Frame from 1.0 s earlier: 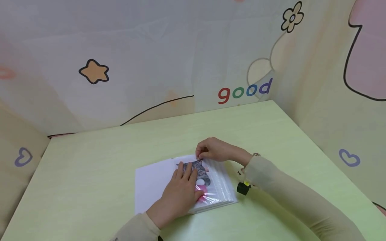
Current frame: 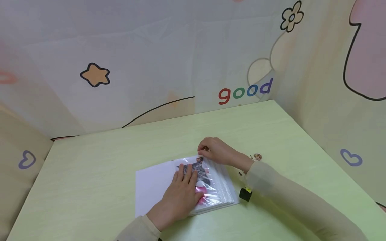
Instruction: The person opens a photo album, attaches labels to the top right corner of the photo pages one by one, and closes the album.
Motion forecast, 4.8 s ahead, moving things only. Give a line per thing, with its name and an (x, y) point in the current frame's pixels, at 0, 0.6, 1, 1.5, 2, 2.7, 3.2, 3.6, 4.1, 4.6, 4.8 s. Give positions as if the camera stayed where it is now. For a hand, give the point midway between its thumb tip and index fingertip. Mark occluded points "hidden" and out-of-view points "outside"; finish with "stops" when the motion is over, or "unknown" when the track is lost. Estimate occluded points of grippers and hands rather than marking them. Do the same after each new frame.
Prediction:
right hand: (201, 151) (204, 164) (204, 175) (204, 174) (201, 169) (201, 165) (201, 163) (201, 167) (203, 174) (204, 171) (204, 170)

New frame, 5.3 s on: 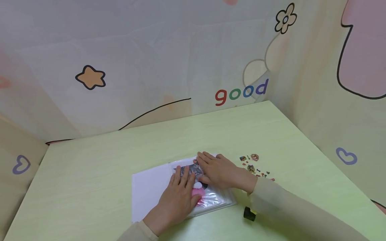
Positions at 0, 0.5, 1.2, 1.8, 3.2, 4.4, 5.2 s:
right hand: (198, 164) (199, 159) (199, 172) (201, 173) (198, 163) (199, 172) (197, 164)

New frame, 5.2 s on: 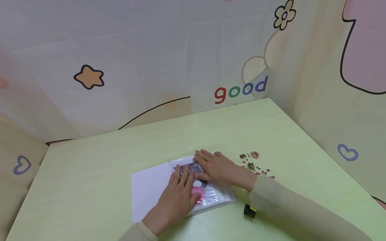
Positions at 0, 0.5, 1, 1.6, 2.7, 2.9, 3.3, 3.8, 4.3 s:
right hand: (197, 163) (197, 161) (198, 161) (196, 165) (198, 160) (198, 163) (199, 163) (199, 160) (200, 155)

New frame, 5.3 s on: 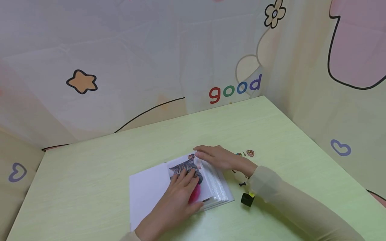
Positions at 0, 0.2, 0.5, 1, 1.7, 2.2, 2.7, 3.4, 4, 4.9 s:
left hand: (202, 185) (200, 181) (195, 178) (181, 173) (174, 174) (167, 175) (162, 175) (157, 178) (151, 185) (154, 192)
right hand: (197, 149) (197, 149) (194, 150) (193, 158) (193, 159) (193, 159) stops

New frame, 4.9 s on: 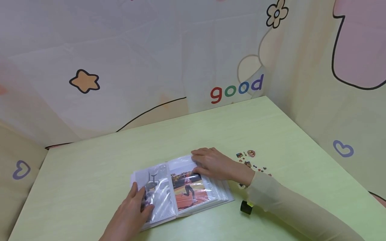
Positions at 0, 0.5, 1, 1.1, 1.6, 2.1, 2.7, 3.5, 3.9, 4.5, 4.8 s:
left hand: (154, 192) (158, 193) (158, 194) (158, 194) (162, 187) (174, 177) (188, 172) (217, 170) (229, 166) (236, 172) (237, 168)
right hand: (194, 162) (195, 162) (195, 162) (196, 162) (202, 158) (213, 156) (225, 152) (239, 154) (246, 151) stops

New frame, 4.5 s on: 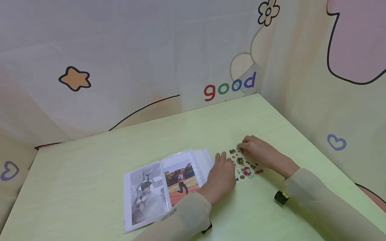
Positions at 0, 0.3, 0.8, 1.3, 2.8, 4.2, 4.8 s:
small red shield-shaped cartoon sticker: (243, 149) (243, 149) (243, 149) (243, 149) (242, 149) (250, 145) (250, 146)
right hand: (240, 148) (240, 149) (241, 149) (241, 149) (240, 148) (251, 142) (250, 142)

